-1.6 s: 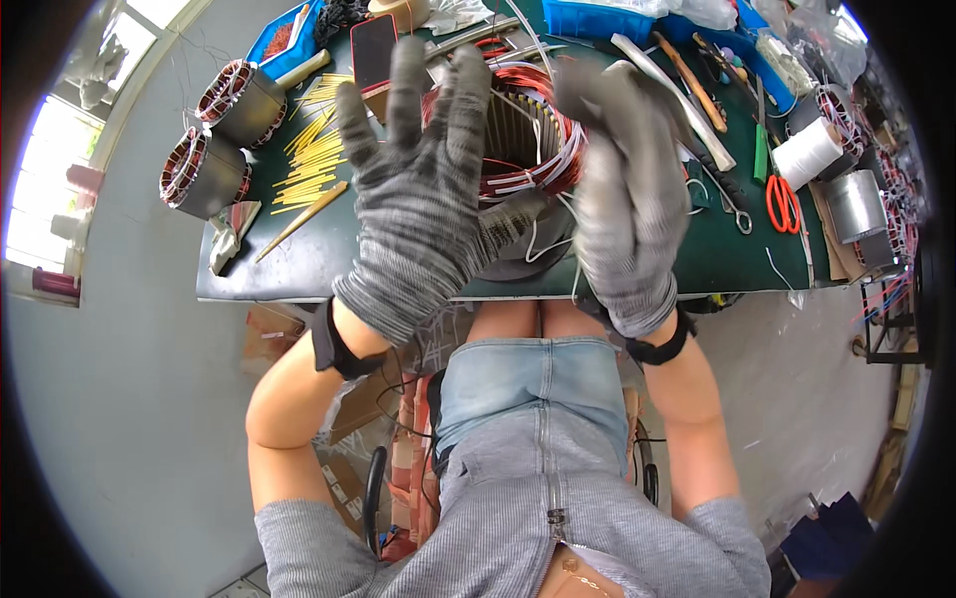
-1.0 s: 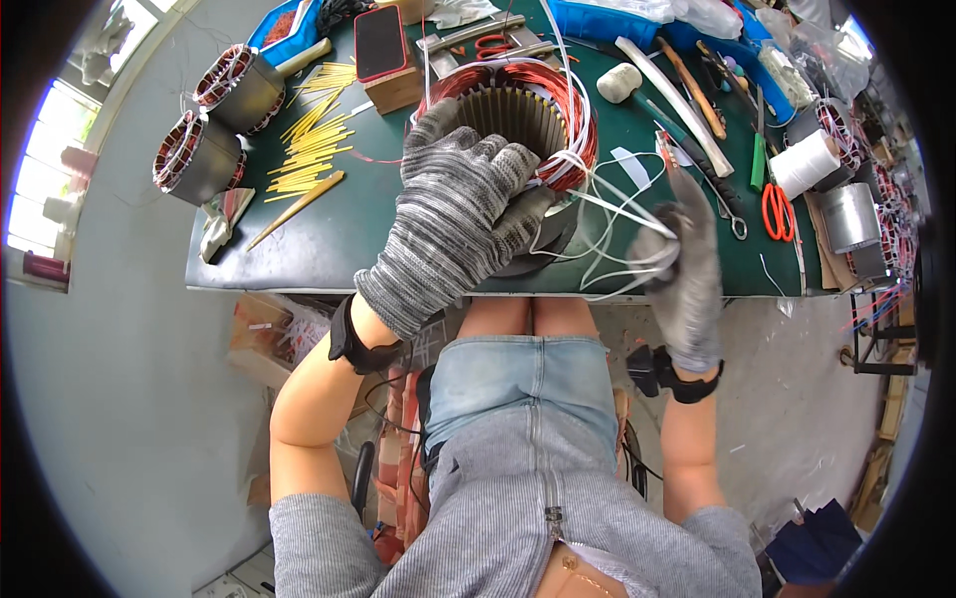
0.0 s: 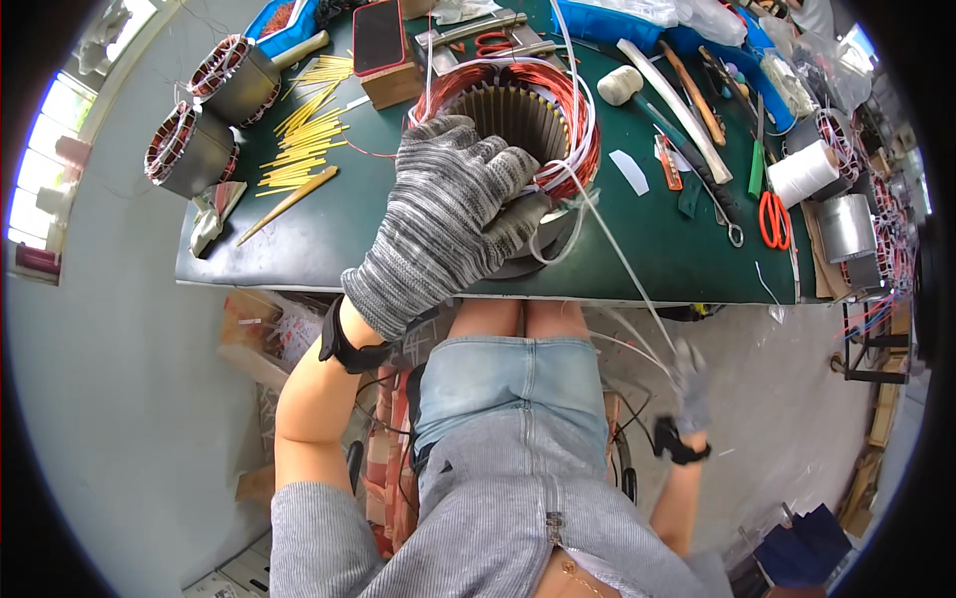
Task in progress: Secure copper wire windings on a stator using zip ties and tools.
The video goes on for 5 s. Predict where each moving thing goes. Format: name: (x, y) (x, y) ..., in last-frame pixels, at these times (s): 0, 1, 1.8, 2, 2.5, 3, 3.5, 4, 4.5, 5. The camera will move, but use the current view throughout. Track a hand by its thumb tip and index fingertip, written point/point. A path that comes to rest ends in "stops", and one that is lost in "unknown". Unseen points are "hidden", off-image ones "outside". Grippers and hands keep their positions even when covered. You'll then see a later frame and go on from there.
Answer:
stator with copper windings: (505, 147) (501, 137) (515, 145) (519, 135) (513, 140) (528, 145) (518, 152) (512, 149) (513, 135) (525, 147)
white lacing cord: (635, 284) (539, 235) (586, 224) (594, 217) (563, 301) (538, 259) (549, 331) (553, 293) (627, 316) (591, 235)
left hand: (532, 208)/(530, 168) (521, 220)/(534, 167) (551, 209)/(550, 160) (550, 220)/(561, 174) (543, 252)/(549, 218) (537, 211)/(536, 176) (496, 223)/(519, 176) (509, 223)/(541, 169) (520, 226)/(546, 170) (536, 219)/(537, 110)
right hand: (674, 367)/(675, 354) (604, 143)/(558, 159) (645, 269)/(589, 272) (657, 249)/(597, 246) (553, 292)/(536, 283) (572, 288)/(562, 313) (674, 400)/(687, 382) (616, 150)/(653, 93) (559, 219)/(563, 167) (640, 207)/(633, 160)

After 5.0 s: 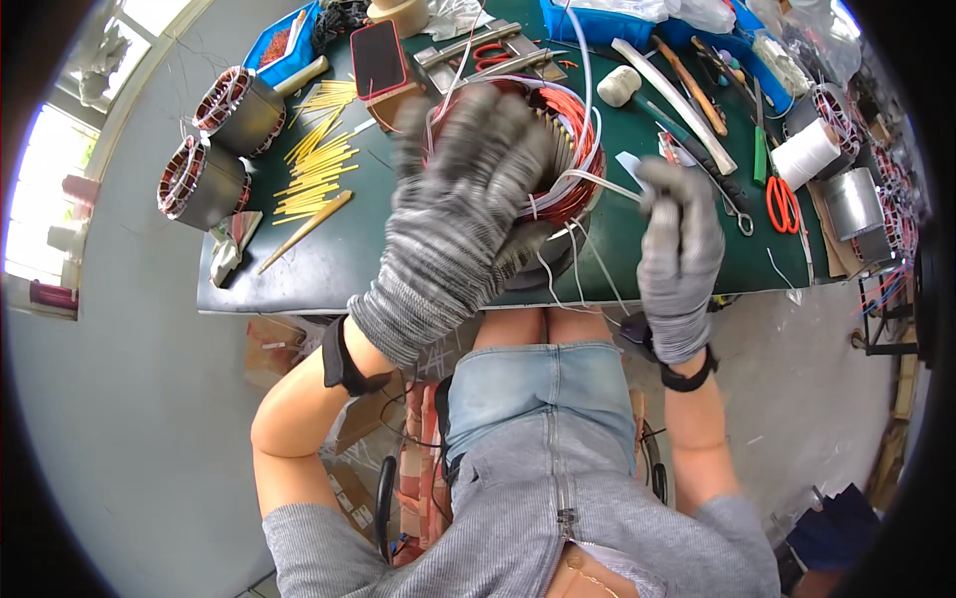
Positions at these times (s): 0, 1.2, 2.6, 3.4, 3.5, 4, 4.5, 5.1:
stator with copper windings: (523, 161) (503, 158) (498, 159) (521, 163) (492, 164) (517, 151) stops
white lacing cord: (595, 239) (564, 246) (569, 256) (566, 299) (567, 283) (552, 232) (568, 233) (604, 324)
left hand: (540, 229)/(530, 125) (512, 216)/(522, 165) (529, 236)/(528, 194) (512, 216)/(514, 179) (501, 215)/(509, 174) (516, 217)/(509, 116) (522, 215)/(527, 175) (511, 218)/(520, 179)
right hand: (639, 207)/(628, 161) (604, 324)/(597, 291) (576, 264)/(550, 269) (677, 346)/(694, 324) (671, 307)/(675, 277) (569, 207)/(558, 150) (601, 249)/(594, 196) (701, 485)/(702, 481)

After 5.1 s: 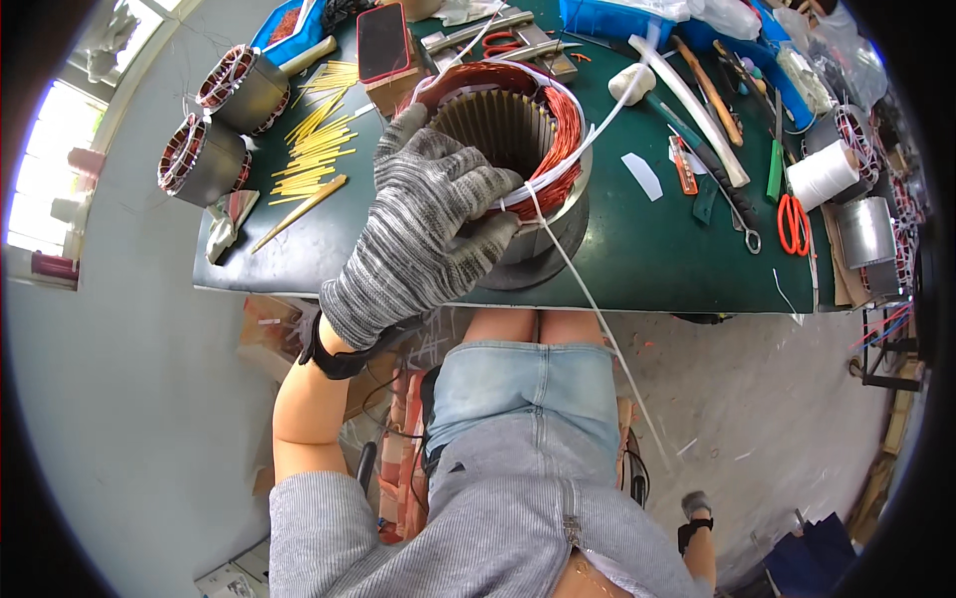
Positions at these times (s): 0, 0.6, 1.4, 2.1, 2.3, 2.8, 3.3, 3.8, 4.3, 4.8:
stator with copper windings: (500, 152) (481, 152) (487, 148) (515, 161) (507, 159) (493, 148) (500, 160) (484, 166) (485, 154) (485, 157)
white lacing cord: (600, 321) (557, 215) (552, 266) (580, 344) (585, 364) (582, 365) (591, 265) (574, 294) (520, 284) (519, 290)
left hand: (491, 219)/(502, 178) (502, 224)/(505, 187) (519, 233)/(514, 180) (481, 210)/(485, 171) (483, 214)/(483, 169) (493, 211)/(501, 140) (505, 213)/(498, 138) (495, 218)/(491, 176) (504, 222)/(506, 163) (505, 213)/(512, 89)
right hand: (686, 494)/(687, 490) (588, 225)/(586, 216) (542, 282)/(523, 286) (717, 480)/(718, 475) (633, 390)/(625, 376) (547, 213)/(531, 185) (626, 341)/(615, 318) (743, 432)/(744, 423) (598, 234)/(593, 220) (564, 239)/(564, 230)

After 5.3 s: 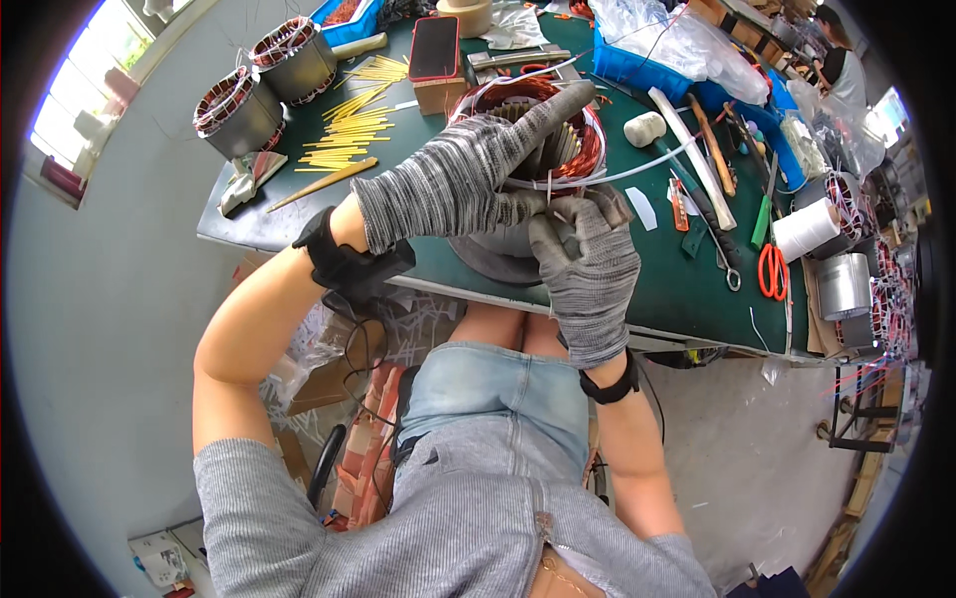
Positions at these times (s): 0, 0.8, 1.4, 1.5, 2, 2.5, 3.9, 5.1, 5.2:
white lacing cord: (550, 197) (583, 258) (538, 302) (541, 294) (535, 394) (505, 325) (563, 288) (550, 324) (549, 322)
left hand: (549, 213)/(579, 89) (540, 219)/(593, 168) (546, 221)/(544, 186) (554, 208)/(543, 176) (497, 212)/(507, 172) (511, 215)/(517, 170) (537, 221)/(531, 176) (488, 207)/(514, 166) (489, 208)/(515, 167)
right hand: (555, 220)/(566, 211) (597, 240)/(582, 218) (568, 264)/(551, 262) (573, 261)/(556, 259) (693, 541)/(698, 533) (634, 342)/(637, 332) (573, 211)/(569, 204) (706, 357)/(734, 342) (705, 355)/(736, 338)

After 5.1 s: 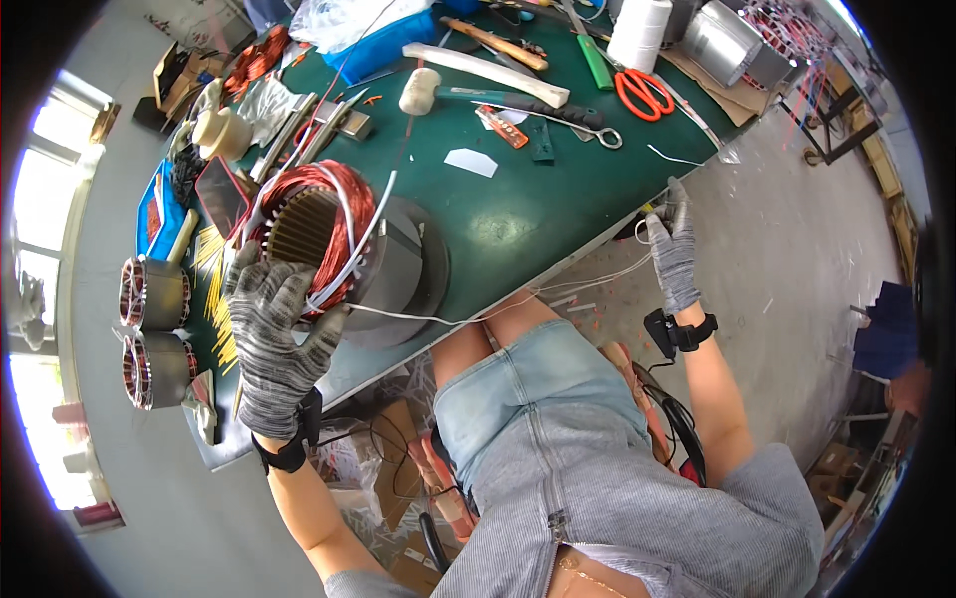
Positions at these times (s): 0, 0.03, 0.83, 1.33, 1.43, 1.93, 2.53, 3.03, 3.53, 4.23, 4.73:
white lacing cord: (500, 306) (497, 307) (487, 322) (487, 322) (487, 322) (487, 322) (487, 322) (487, 322) (487, 322) (514, 303) (445, 348)
left hand: (332, 312)/(312, 271) (334, 310)/(315, 270) (356, 311)/(331, 254) (358, 310)/(338, 255) (354, 309)/(336, 257) (360, 304)/(337, 259) (363, 308)/(338, 263) (340, 266)/(329, 240) (325, 276)/(315, 246) (348, 277)/(325, 235) (302, 272)/(315, 236)
right hand: (650, 221)/(665, 184) (648, 220)/(664, 180) (337, 236)/(328, 213) (372, 155)/(373, 136) (352, 147)/(352, 124) (270, 168)/(266, 165) (288, 162)/(278, 169) (342, 209)/(330, 204) (673, 317)/(670, 292) (661, 230)/(663, 229) (461, 289)/(466, 289)

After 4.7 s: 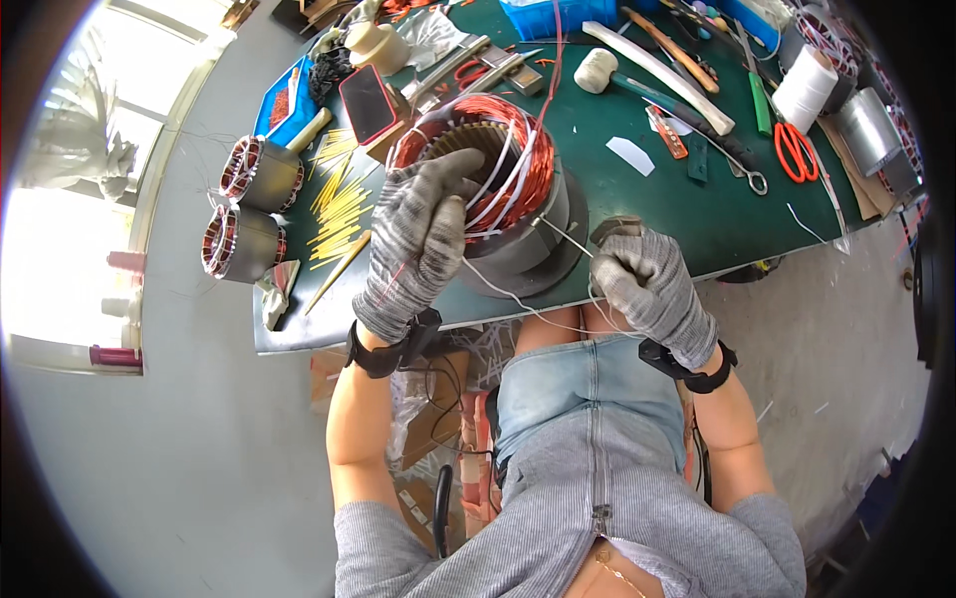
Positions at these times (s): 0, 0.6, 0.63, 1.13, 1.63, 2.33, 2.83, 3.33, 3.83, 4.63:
white lacing cord: (545, 318) (540, 319) (541, 321) (636, 232) (631, 300) (584, 259) (565, 251) (554, 235) (541, 265) (586, 231)
left hand: (455, 197)/(477, 167) (474, 201)/(423, 137) (475, 202)/(422, 142) (474, 209)/(479, 195) (500, 214)/(492, 189) (491, 208)/(490, 194) (485, 219)/(458, 225) (533, 350)/(506, 309) (457, 232)/(459, 214) (517, 233)/(500, 202)
right hand: (597, 268)/(600, 270) (485, 141)/(458, 119) (493, 148)/(471, 132) (787, 275)/(770, 220) (812, 347)/(809, 330) (578, 233)/(538, 239) (571, 222)/(558, 235) (556, 241)/(542, 252) (535, 230)/(520, 241) (545, 262)/(528, 265)

